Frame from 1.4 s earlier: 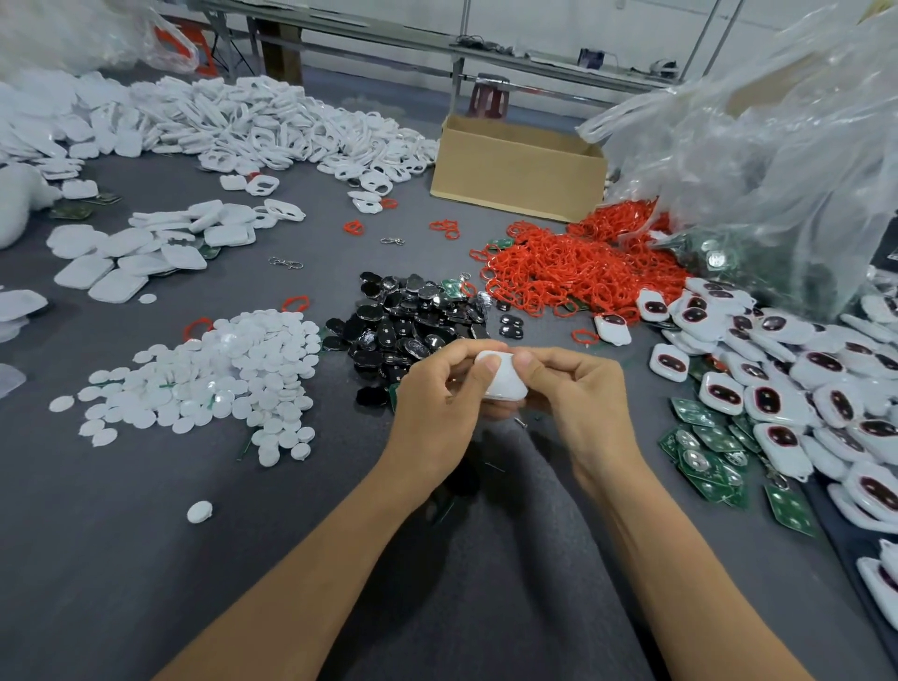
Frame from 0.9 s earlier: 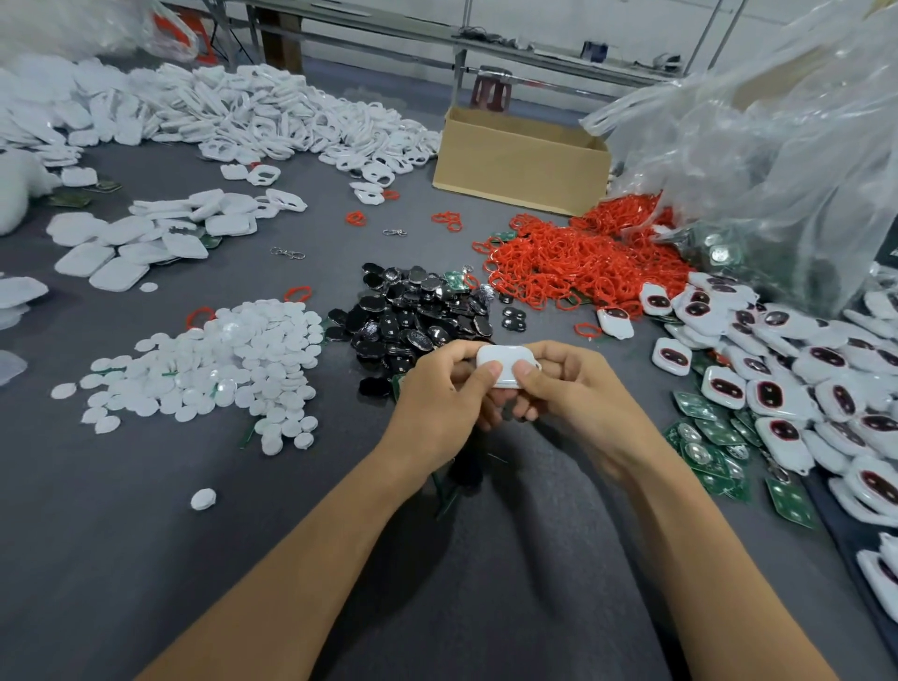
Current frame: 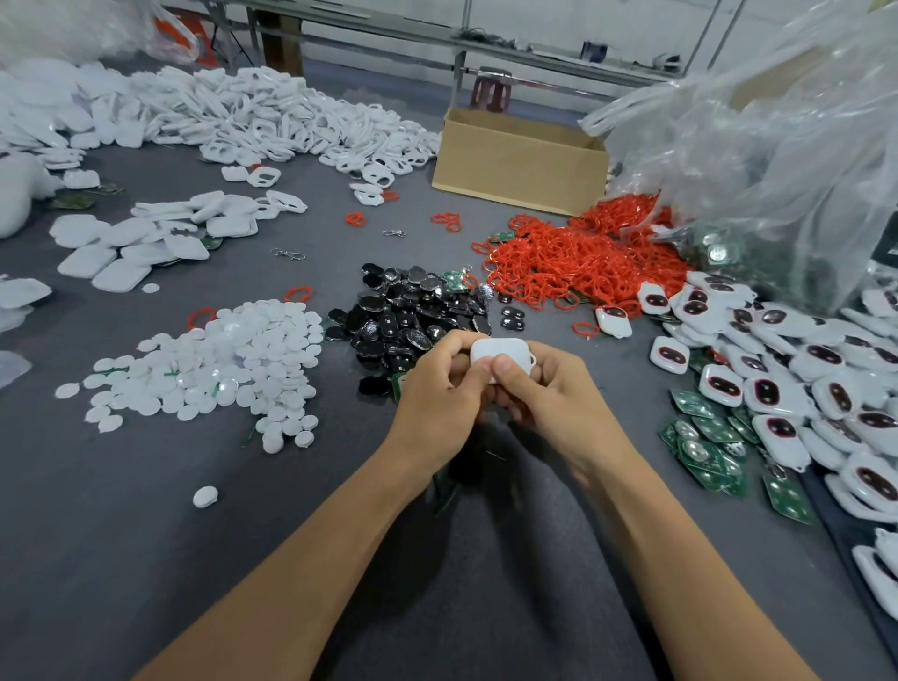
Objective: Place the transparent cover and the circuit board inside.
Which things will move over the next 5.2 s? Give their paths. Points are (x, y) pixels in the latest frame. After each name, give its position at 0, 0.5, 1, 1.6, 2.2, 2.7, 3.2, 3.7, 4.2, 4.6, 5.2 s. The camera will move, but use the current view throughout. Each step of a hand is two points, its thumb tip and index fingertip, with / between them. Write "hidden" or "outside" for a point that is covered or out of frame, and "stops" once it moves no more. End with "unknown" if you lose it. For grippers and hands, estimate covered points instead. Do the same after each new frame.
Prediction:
white casing with red-rimmed black face: (501, 355) (478, 348) (490, 350) (501, 358) (498, 356) (497, 358) (500, 347) (631, 313) (545, 329) (672, 306) hidden
left hand: (485, 359)/(497, 350) (472, 356)/(486, 324) (477, 363)/(491, 329) (489, 370)/(503, 336) (484, 366)/(489, 341) (497, 358)/(482, 395) (496, 351)/(481, 393) (477, 357)/(482, 338) (477, 352)/(485, 345) (478, 350)/(489, 349) (455, 356)/(472, 331)
right hand: (493, 357)/(479, 364) (515, 385)/(485, 321) (483, 373)/(487, 330) (489, 378)/(480, 359) (503, 359)/(479, 365) (506, 357)/(516, 407) (503, 347)/(522, 398) (635, 313)/(609, 336) (550, 326)/(527, 357) (664, 313)/(635, 319) (554, 356)/(535, 350)

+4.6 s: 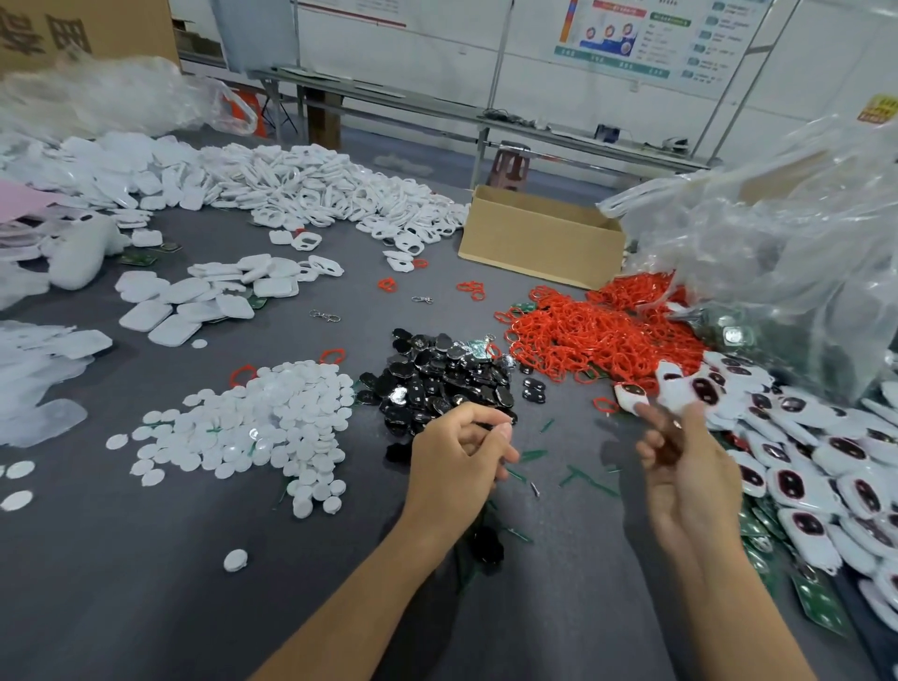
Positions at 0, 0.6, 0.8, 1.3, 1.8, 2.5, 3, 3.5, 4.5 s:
white shell with oval opening: (326, 265) (326, 265) (326, 265) (326, 265) (329, 272) (489, 405) (506, 435) (497, 435) (510, 433)
red oval ring: (605, 406) (605, 406) (605, 406) (605, 406) (605, 406) (599, 407) (569, 421) (534, 432) (549, 429)
left hand: (502, 425)/(513, 425) (480, 430)/(499, 406) (431, 360)/(434, 337) (291, 277)/(284, 267) (311, 275)/(303, 272) (498, 413)/(493, 418) (521, 437)/(536, 406) (531, 430)/(530, 431) (521, 447)/(516, 406)
right hand: (684, 399)/(656, 403) (575, 433)/(557, 428) (574, 437)/(557, 431) (553, 442)/(536, 427) (555, 438)/(539, 423) (605, 428)/(599, 410) (582, 416)/(573, 421) (534, 439)/(533, 416) (563, 424)/(557, 419)

